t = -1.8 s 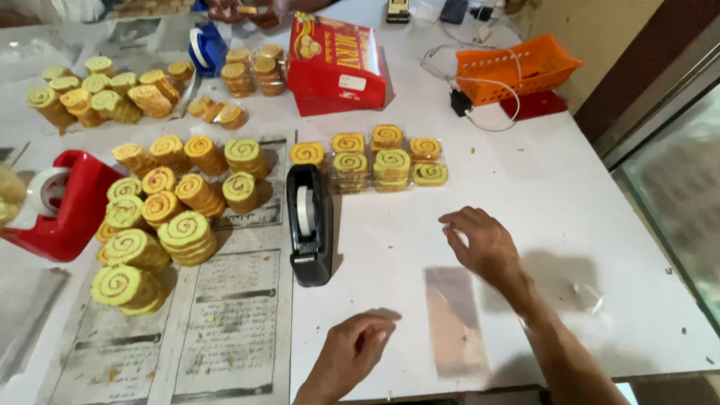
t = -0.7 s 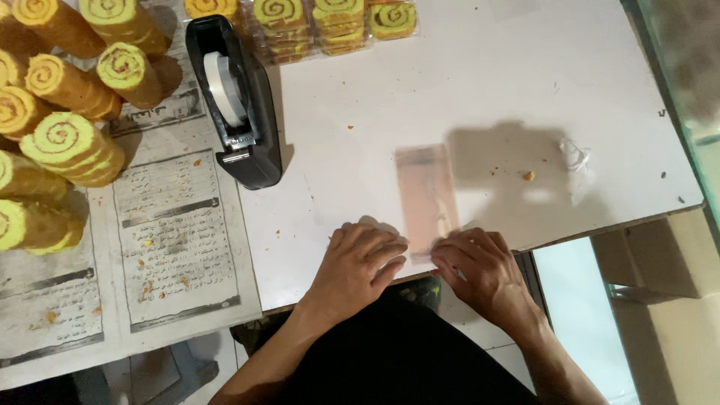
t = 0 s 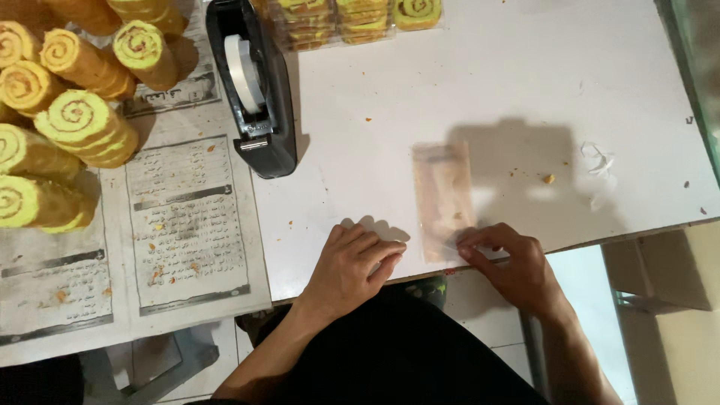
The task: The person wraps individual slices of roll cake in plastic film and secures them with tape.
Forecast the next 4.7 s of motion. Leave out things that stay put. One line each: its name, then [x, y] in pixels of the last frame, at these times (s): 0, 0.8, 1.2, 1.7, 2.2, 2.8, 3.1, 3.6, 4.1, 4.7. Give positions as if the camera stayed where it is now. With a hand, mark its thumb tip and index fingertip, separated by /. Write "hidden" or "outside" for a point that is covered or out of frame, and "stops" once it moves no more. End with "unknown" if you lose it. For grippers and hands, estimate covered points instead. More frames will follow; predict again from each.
clear plastic film sheet: [443, 202] [431, 177] [442, 199] [443, 201] [441, 200] [437, 146] [359, 148] [334, 177] [321, 184] [326, 206]
left hand: [400, 255]/[402, 250] [353, 242]/[357, 235] [387, 261]/[392, 252] [430, 285]/[428, 270] [432, 276]/[434, 254] [359, 246]/[372, 233] [323, 238]/[322, 230] [315, 219]/[313, 219] [293, 226]/[289, 224] [309, 248]/[307, 245]
right hand: [459, 254]/[465, 247] [439, 199]/[452, 206] [443, 239]/[448, 244] [460, 236]/[460, 233] [459, 236]/[464, 232] [457, 179]/[467, 185] [346, 203]/[356, 206] [337, 277]/[342, 269] [360, 262]/[352, 225] [370, 184]/[360, 171]

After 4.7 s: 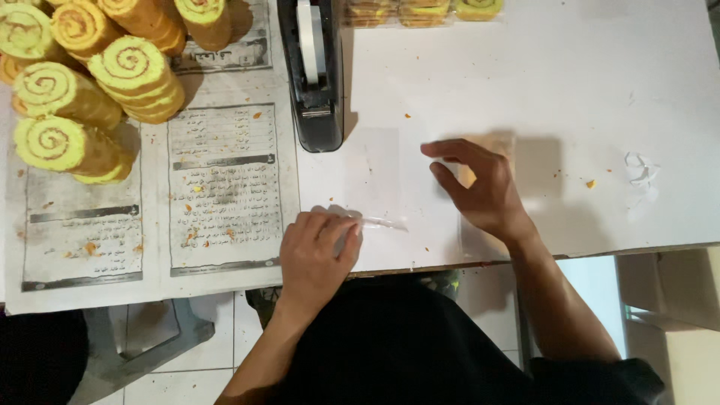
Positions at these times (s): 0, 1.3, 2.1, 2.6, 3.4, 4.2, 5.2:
clear plastic film sheet: [374, 186] [381, 195] stops
yellow-green roll cake slice: [127, 62] [127, 62] [127, 62] [127, 62] [134, 57] [134, 60] [130, 86]
left hand: [355, 225]/[353, 222] [371, 236]/[379, 231] [364, 237]/[362, 227] [274, 211]/[269, 197] [164, 65]/[71, 41] [158, 68]/[81, 36] [162, 98]/[72, 63]
right hand: [430, 166]/[423, 152] [405, 223]/[402, 227] [396, 230]/[391, 220] [392, 228]/[389, 220] [403, 214]/[399, 212] [398, 222]/[396, 217] [392, 232]/[390, 224]

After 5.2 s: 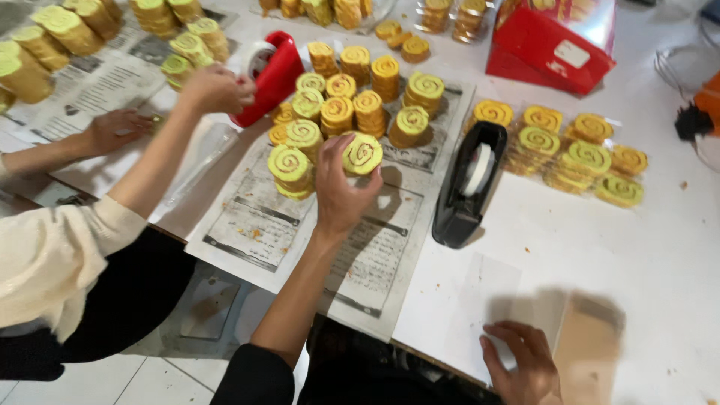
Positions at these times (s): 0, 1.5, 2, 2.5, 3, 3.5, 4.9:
yellow-green roll cake slice: [361, 154] [483, 319] [484, 320] [485, 320] [486, 321] [487, 326] [490, 319]
left hand: [379, 168]/[352, 135] [459, 317]/[475, 299] [461, 315]/[473, 295] [463, 314]/[471, 295] [487, 350]/[488, 294] [480, 347]/[501, 306] [471, 319]/[476, 310]
right hand: [485, 338]/[486, 329] [503, 323]/[509, 307] [493, 356]/[494, 351] [475, 382]/[489, 367] [478, 381]/[483, 370] [481, 380]/[484, 377] [494, 361]/[493, 361]

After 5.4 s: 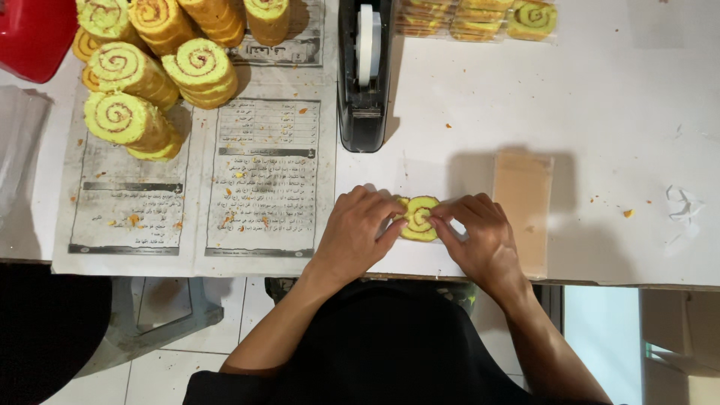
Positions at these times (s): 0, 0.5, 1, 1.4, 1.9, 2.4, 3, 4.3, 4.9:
left hand: [408, 224]/[405, 213] [423, 236]/[420, 226] [418, 232]/[420, 224] [413, 229]/[422, 222] [410, 228]/[423, 217] [412, 227]/[416, 223] [414, 226]/[410, 224] [418, 226]/[409, 218] [416, 227]/[415, 218]
right hand: [433, 215]/[433, 215] [435, 212]/[435, 212] [443, 178]/[438, 163] [441, 195]/[435, 161] [429, 213]/[431, 211] [437, 210]/[438, 216] [435, 217]/[435, 222] [438, 224]/[433, 223] [434, 228]/[431, 223]

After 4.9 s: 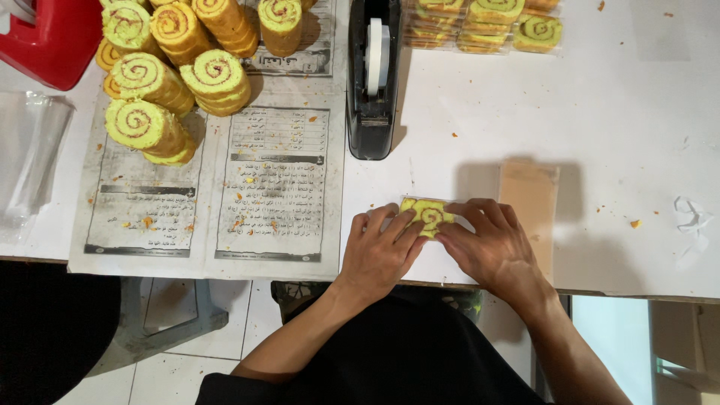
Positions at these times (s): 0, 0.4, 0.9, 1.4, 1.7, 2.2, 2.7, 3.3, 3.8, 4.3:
clear plastic film sheet: [428, 218] [429, 219] [428, 219] [431, 218] [431, 221] [423, 226] [413, 230] stops
yellow-green roll cake slice: [428, 218] [428, 219] [428, 219] [431, 218] [429, 221] [423, 227] [413, 231] [407, 234] [403, 231] [409, 231]
left hand: [424, 233]/[422, 225] [424, 233]/[420, 226] [425, 234]/[420, 223] [416, 227]/[413, 211] [412, 223]/[407, 201] [420, 237]/[403, 192] [418, 244]/[401, 191] [411, 238]/[395, 192] [408, 235]/[392, 189] [415, 241]/[397, 189]
right hand: [441, 236]/[438, 231] [435, 246]/[440, 225] [434, 238]/[438, 228] [435, 238]/[444, 229] [436, 241]/[444, 233] [429, 251]/[435, 241] [423, 253]/[426, 244] [419, 257]/[421, 246] [419, 262]/[422, 232] [434, 234]/[438, 197]

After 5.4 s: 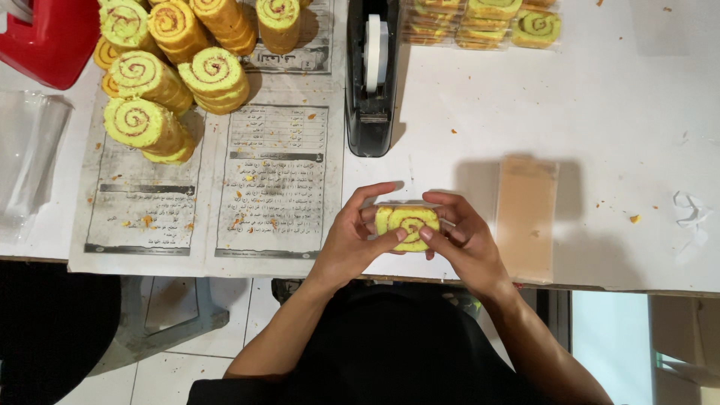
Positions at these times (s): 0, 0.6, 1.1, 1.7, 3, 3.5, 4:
clear plastic film sheet: [407, 226] [367, 224] [345, 222] [319, 214] [327, 209] [326, 208] [331, 205]
yellow-green roll cake slice: [407, 227] [362, 225] [341, 224] [315, 215] [326, 211] [326, 208] [332, 206]
small piece of clear tape: hidden hidden hidden [386, 137] [340, 211] stops
left hand: [408, 237]/[396, 185] [360, 231]/[342, 181] [339, 233]/[321, 186] [311, 223]/[287, 179] [331, 228]/[299, 191] [332, 224]/[302, 191] [336, 221]/[304, 185]
right hand: [423, 231]/[426, 196] [397, 111]/[393, 113] [374, 97]/[374, 105] [366, 142]/[377, 161] [339, 215]/[354, 223] [339, 213]/[361, 222] [342, 216]/[380, 200]

